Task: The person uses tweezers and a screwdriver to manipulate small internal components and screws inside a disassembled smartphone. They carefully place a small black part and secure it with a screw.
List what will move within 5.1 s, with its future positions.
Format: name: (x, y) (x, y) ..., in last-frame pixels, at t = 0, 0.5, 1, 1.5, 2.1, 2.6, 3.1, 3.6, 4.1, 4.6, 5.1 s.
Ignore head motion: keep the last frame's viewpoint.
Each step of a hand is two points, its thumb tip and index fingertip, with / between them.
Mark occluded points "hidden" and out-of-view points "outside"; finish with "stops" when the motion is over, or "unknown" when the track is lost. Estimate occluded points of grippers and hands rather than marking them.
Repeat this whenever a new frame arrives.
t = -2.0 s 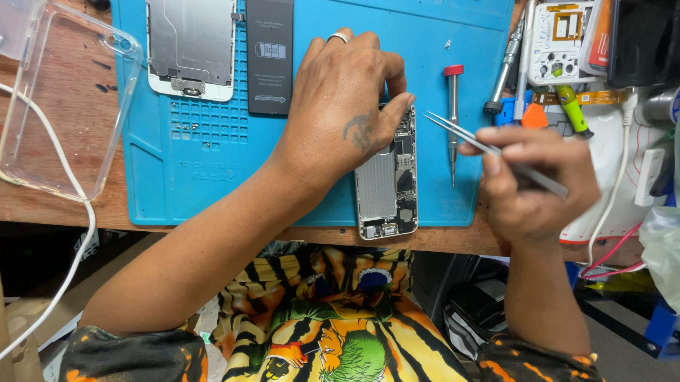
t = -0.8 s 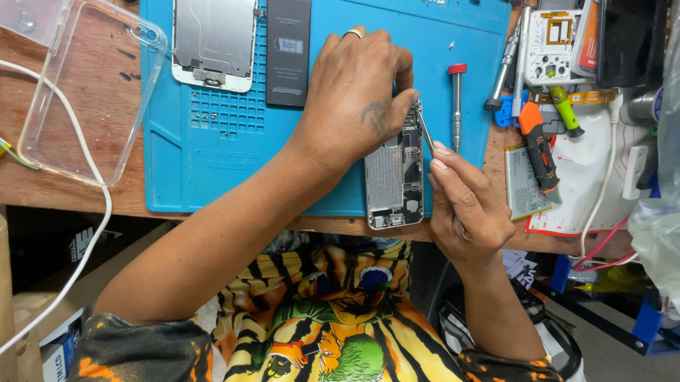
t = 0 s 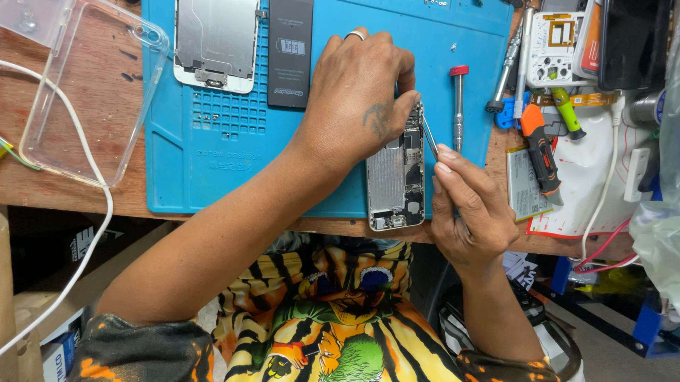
metal tweezers: (433, 149) (433, 150) (431, 151) (432, 152) (431, 152) (439, 152) (453, 158) (450, 159) (457, 157) stops
right hand: (436, 173)/(439, 165) (435, 175)/(436, 169) (434, 178)/(431, 170) (434, 178)/(434, 171) (434, 177)/(430, 170) (441, 174)/(442, 168) (454, 168)/(460, 157) (448, 168)/(455, 158) (456, 163)/(463, 152) stops

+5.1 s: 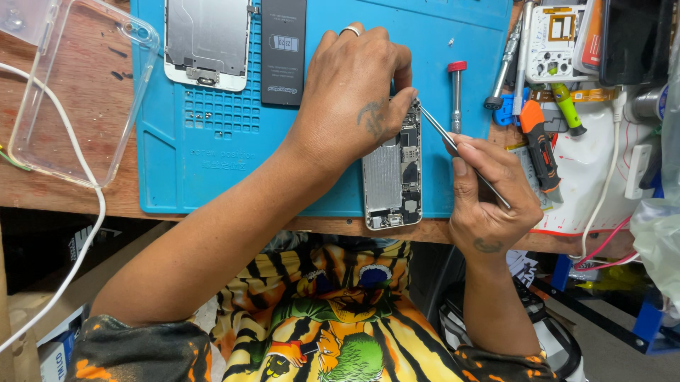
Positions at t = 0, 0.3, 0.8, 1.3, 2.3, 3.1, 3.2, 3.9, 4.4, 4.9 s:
metal tweezers: (459, 154) (451, 153) (435, 148) (434, 148) (436, 150) (428, 148) (428, 148) (432, 151) (449, 154) (448, 154)
right hand: (455, 155)/(462, 145) (449, 161)/(456, 152) (434, 166)/(438, 160) (433, 166)/(436, 160) (433, 168)/(437, 161) (430, 169)/(429, 163) (427, 168)/(428, 162) (429, 169)/(435, 163) (448, 159)/(454, 152) (445, 158)/(453, 151)

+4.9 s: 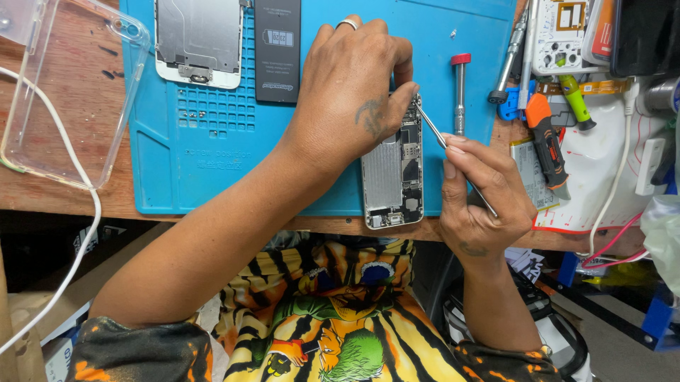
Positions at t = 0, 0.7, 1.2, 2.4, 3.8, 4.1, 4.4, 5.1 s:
metal tweezers: (448, 150) (448, 149) (448, 147) (499, 164) (509, 160) stops
small black phone part: hidden hidden hidden hidden outside (475, 9) (456, 44) (426, 72)
left hand: (412, 89)/(398, 86) (412, 89)/(398, 86) (416, 88)/(400, 82) (409, 87)/(403, 88) (398, 70)/(398, 76) (400, 70)/(398, 71) (405, 60)/(400, 62) (420, 80)/(411, 75)
right hand: (445, 154)/(453, 147) (447, 154)/(454, 147) (446, 153)/(452, 146) (455, 184)/(480, 150) outside outside (469, 44)/(476, 44) (442, 76)/(448, 56)

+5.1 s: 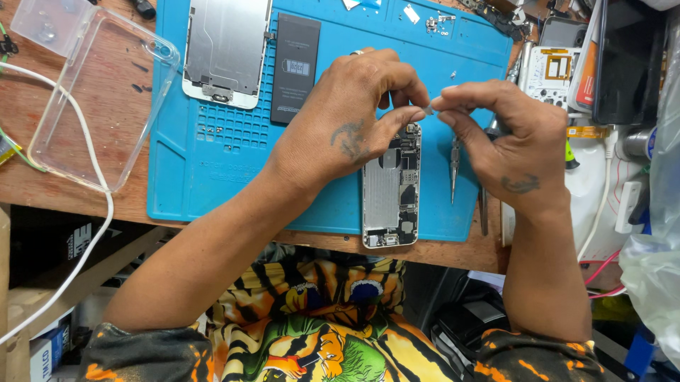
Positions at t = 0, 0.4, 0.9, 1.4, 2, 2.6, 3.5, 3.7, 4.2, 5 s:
small black phone part: (429, 109) (418, 123) (415, 126) (414, 125) (414, 125) (412, 126) stops
left hand: (424, 116)/(416, 111) (419, 133)/(414, 120) (413, 135)/(411, 121) (412, 133)/(410, 119) (411, 133)/(409, 117) (415, 118)/(400, 113) (399, 113)/(397, 109) (399, 113)/(397, 111) (400, 113)/(397, 109) (405, 121)/(396, 114)
right hand: (443, 113)/(450, 97) (471, 90)/(475, 81) (468, 96)/(470, 85) (464, 100)/(467, 88) (463, 100)/(466, 91) (480, 96)/(485, 89) (417, 126)/(430, 121) (415, 126)/(428, 124) (418, 127)/(427, 122) (417, 121)/(426, 121)

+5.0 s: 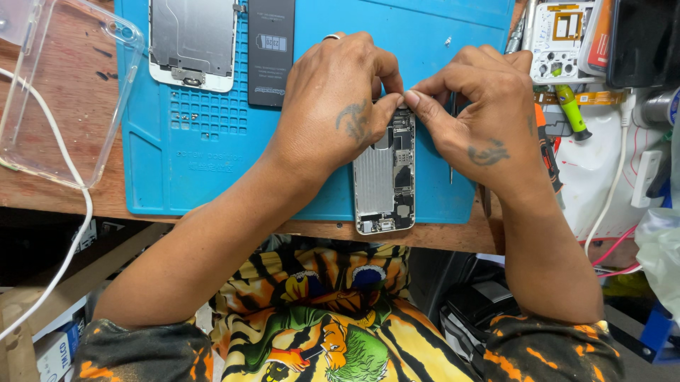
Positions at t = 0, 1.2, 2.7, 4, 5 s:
red-capped precision screwdriver: (453, 112) (548, 77) (502, 107) (494, 111) (471, 99)
right hand: (413, 100)/(422, 99) (530, 94)/(539, 73) (472, 105)/(544, 82) (460, 107)/(534, 82) (437, 110)/(497, 57)

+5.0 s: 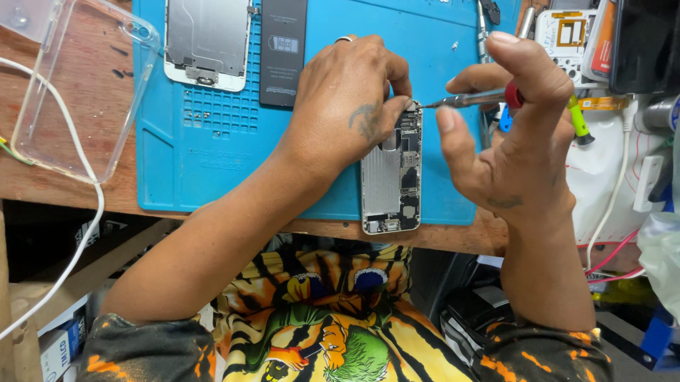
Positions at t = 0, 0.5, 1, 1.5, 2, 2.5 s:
red-capped precision screwdriver: (478, 99) (482, 100) (487, 92) (511, 93) (523, 105) (533, 111)
left hand: (408, 104)/(398, 97) (411, 104)/(398, 99) (409, 105)/(397, 98) (407, 107)/(398, 102) (402, 87)/(403, 85) (413, 88)/(401, 74)
right hand: (442, 110)/(504, 58) (448, 111)/(507, 64) (450, 106)/(517, 54) (477, 102)/(563, 55) (485, 107)/(582, 63) (496, 112)/(600, 75)

